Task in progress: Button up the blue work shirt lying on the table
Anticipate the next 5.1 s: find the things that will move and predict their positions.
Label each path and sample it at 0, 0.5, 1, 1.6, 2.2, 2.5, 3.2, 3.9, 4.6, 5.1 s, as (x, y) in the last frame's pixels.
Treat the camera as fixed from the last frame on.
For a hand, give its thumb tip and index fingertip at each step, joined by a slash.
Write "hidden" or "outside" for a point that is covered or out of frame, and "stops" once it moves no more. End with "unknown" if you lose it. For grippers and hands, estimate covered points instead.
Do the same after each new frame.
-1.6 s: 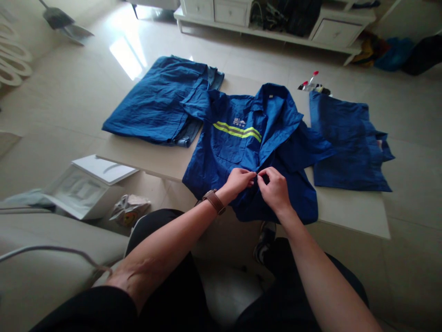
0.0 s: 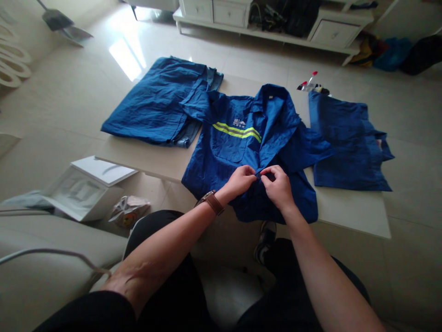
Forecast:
blue work shirt with yellow reflective stripe: (257, 151) (257, 157) (257, 160) stops
left hand: (255, 178)/(256, 176) (257, 194)/(255, 197) (250, 185)/(255, 181) (245, 180)/(247, 181) (255, 175)/(259, 174) (254, 174)/(256, 174) (253, 176)/(257, 177) (256, 174)/(263, 173) (256, 176)/(264, 174) (258, 178)/(259, 173)
right hand: (263, 176)/(262, 176) (268, 171)/(276, 164) (269, 178)/(267, 169) (267, 180)/(267, 172) (270, 178)/(271, 169) (268, 175)/(267, 166) (261, 176)/(262, 170) stops

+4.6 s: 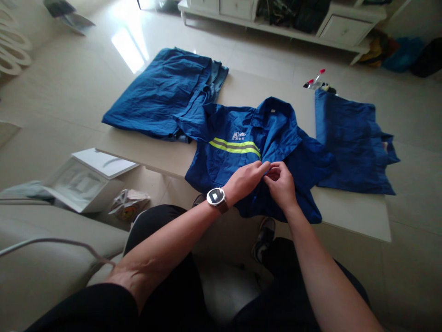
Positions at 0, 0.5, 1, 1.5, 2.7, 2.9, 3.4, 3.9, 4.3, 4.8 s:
blue work shirt with yellow reflective stripe: (260, 160) (259, 158) (260, 159) (260, 159) (259, 161) (259, 161) (258, 164) (257, 168) stops
left hand: (259, 174)/(266, 173) (260, 176)/(262, 171) (256, 174)/(257, 176) (259, 174)/(260, 176) (258, 179)/(260, 178) (258, 181)/(259, 181) (250, 177)/(258, 174) (244, 178)/(247, 178) (247, 173)/(250, 175) (255, 166)/(261, 167)
right hand: (263, 176)/(268, 169) (265, 175)/(266, 169) (264, 174)/(266, 169) (265, 173)/(269, 170) (262, 173)/(271, 172) (269, 169)/(274, 172) (271, 172)/(276, 168) (267, 177)/(268, 169) (266, 178)/(267, 170) (263, 177)/(263, 170)

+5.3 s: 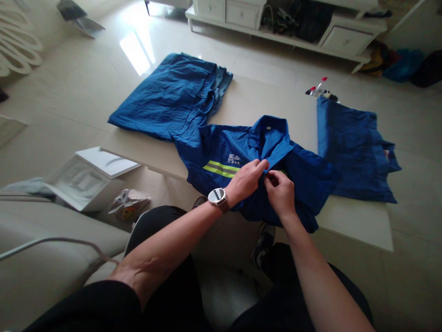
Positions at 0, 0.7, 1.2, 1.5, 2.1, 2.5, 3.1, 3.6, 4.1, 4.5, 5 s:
left hand: (256, 173)/(267, 172) (258, 178)/(263, 176) (257, 180)/(262, 178) (257, 175)/(261, 176) (255, 176)/(263, 178) (260, 177)/(264, 179) (257, 175)/(259, 175) (262, 178)/(262, 178) (263, 182)/(262, 184) (261, 189)/(263, 189) (260, 181)/(262, 184)
right hand: (266, 177)/(264, 177) (266, 179)/(265, 182) (267, 180)/(267, 183) (269, 180)/(268, 184) (267, 178)/(266, 182) (265, 179)/(266, 183) (266, 177)/(268, 182) (268, 179)/(268, 181) (269, 178)/(269, 179) (273, 171)/(273, 175) (276, 178)/(278, 176)

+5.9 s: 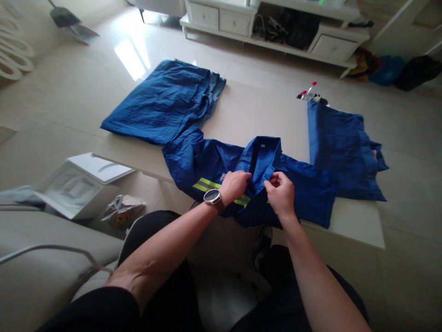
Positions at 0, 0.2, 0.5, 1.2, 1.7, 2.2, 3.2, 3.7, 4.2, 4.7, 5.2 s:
left hand: (245, 182)/(250, 183) (250, 172)/(255, 171) (256, 176)/(261, 172) (253, 175)/(259, 175) (261, 178)/(263, 177) (258, 177)/(261, 176) (264, 175)/(258, 176) (262, 172)/(258, 175) (259, 178)/(262, 175) (256, 177)/(261, 176) (264, 176)/(260, 177)

